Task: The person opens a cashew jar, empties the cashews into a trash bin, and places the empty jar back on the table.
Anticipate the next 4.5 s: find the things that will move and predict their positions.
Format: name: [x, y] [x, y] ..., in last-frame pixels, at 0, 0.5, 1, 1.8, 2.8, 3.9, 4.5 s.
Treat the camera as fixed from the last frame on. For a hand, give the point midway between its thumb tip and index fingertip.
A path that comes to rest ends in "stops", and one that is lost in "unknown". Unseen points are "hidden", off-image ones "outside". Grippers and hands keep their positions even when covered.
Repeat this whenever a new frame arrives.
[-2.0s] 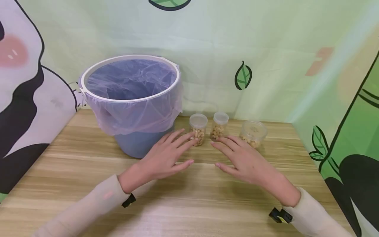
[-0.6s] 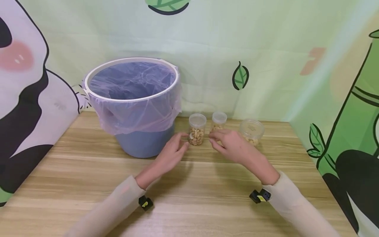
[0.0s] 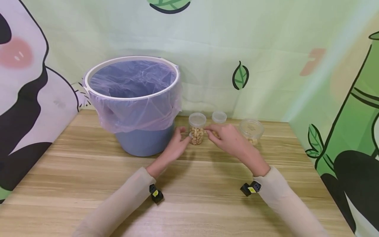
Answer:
clear plastic cashew jar: [197, 130] [197, 130] [195, 131] [197, 131] [195, 132] [194, 138] [194, 138]
left hand: [186, 130] [189, 127] [193, 124] [196, 121] [199, 128] [200, 137] [199, 138]
right hand: [202, 130] [198, 122] [194, 118] [192, 115] [195, 118] [191, 125] [190, 129]

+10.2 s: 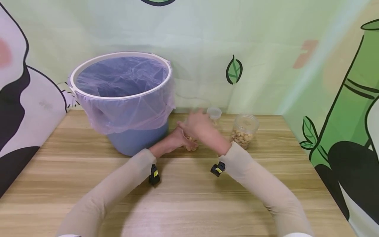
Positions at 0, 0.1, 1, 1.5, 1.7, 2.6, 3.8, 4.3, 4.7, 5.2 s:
round translucent jar lid: hidden hidden [190, 125] [190, 124] [190, 124] [190, 124] [191, 121] [193, 120] [196, 120] [202, 124]
right hand: [183, 122] [184, 125] [183, 127] [184, 119] [184, 123] [183, 126] [185, 126] [187, 119] [190, 119] [198, 124]

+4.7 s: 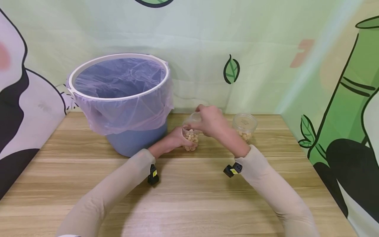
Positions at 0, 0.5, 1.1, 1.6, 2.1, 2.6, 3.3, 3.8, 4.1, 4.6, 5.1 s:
clear plastic cashew jar: [190, 137] [190, 136] [190, 136] [190, 136] [191, 136] [190, 136] [190, 136] [190, 136] [191, 136] [188, 138] [183, 143]
round translucent jar lid: [194, 120] [201, 124] [208, 133] [208, 137] [208, 137] [207, 140] [206, 146] stops
left hand: [194, 137] [194, 137] [194, 136] [194, 137] [194, 136] [194, 137] [194, 137] [194, 137] [194, 137] [193, 138] [188, 144]
right hand: [189, 119] [196, 124] [201, 133] [201, 135] [200, 135] [200, 139] [203, 143] stops

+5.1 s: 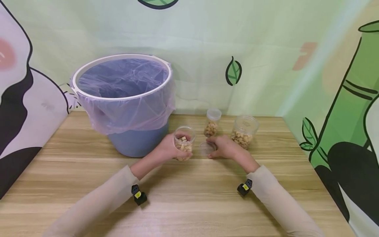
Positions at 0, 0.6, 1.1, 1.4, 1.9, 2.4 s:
clear plastic cashew jar: [184, 144] [176, 144] [171, 139] [165, 136] [155, 133] [139, 117]
left hand: [189, 145] [183, 142] [177, 137] [172, 134] [163, 132] [148, 117]
right hand: [204, 146] [197, 137] [186, 123] [180, 113] [171, 96] [169, 84]

